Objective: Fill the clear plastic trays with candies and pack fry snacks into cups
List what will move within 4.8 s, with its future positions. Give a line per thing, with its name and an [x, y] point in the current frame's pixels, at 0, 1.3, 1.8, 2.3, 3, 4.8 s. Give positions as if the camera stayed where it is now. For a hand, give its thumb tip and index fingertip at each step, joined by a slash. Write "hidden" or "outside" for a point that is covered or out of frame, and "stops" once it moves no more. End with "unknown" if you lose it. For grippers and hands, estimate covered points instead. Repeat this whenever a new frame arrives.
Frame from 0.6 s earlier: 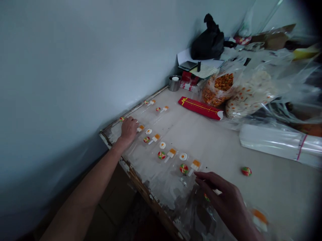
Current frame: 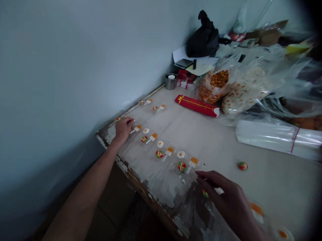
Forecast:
left hand: [134, 122]/[134, 121] [191, 187]/[179, 161] outside outside outside outside
right hand: [201, 179]/[196, 175] outside outside outside outside unknown

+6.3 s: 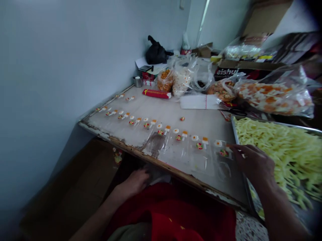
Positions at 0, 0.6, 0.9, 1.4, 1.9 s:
left hand: [146, 182]/[150, 180] [156, 154]/[158, 153] [153, 121]/[155, 116] [158, 124]/[159, 119] [177, 130]/[179, 124]
right hand: [233, 148]/[231, 147] [235, 149]/[229, 146] [231, 148]/[228, 145] [231, 148]/[231, 145] [237, 145]/[239, 146]

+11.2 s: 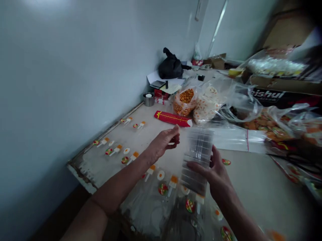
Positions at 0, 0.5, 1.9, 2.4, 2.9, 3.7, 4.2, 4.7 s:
stack of clear plastic trays: [197, 161] [188, 143] hidden [212, 158] [204, 151] [208, 159] [230, 163] [226, 163]
clear plastic tray: hidden hidden [161, 135] [148, 137] stops
left hand: [183, 131]/[178, 137] [183, 132]/[178, 132] [161, 124]/[157, 126] [161, 146]/[160, 135] [182, 139]/[180, 136] [202, 138]/[198, 145] [166, 132]/[165, 134] [221, 144]/[212, 147]

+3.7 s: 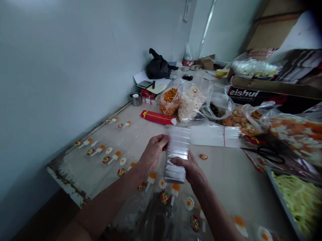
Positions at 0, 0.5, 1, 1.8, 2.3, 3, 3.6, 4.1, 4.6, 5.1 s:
stack of clear plastic trays: [178, 154] [200, 157] [192, 157] [201, 164] [226, 172] [268, 183] [234, 173] [229, 168] [254, 154] [246, 158]
clear plastic tray: hidden hidden hidden hidden [172, 148] [160, 154] [164, 148] stops
clear plastic tray: hidden hidden hidden hidden hidden hidden hidden [224, 155] [186, 147] [185, 154]
left hand: [172, 135]/[170, 142] [148, 132]/[147, 133] [187, 140]/[183, 143] [195, 144]/[192, 151] [170, 135]/[166, 139] [161, 153]/[167, 144] [235, 157]/[219, 155] [217, 139]/[206, 145] [180, 134]/[180, 133] [183, 143]/[181, 137]
right hand: [175, 160]/[176, 145] [200, 157]/[198, 153] [188, 163]/[187, 146] [197, 169]/[193, 152] unknown

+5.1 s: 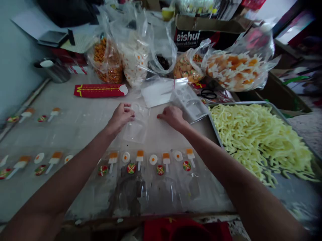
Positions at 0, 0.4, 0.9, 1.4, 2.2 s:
round red, green and yellow candy: [160, 116] [160, 114] [139, 122] [133, 122] [133, 122]
clear plastic tray: [136, 123] [131, 129] [134, 130] stops
left hand: [135, 113]/[131, 106] [134, 122]/[134, 115] [135, 146]/[132, 144] [133, 141]/[131, 138] [184, 103]/[177, 103]
right hand: [158, 116]/[163, 117] [158, 112]/[160, 113] [140, 120]/[140, 118] [147, 113]/[146, 111] [186, 113]/[197, 94]

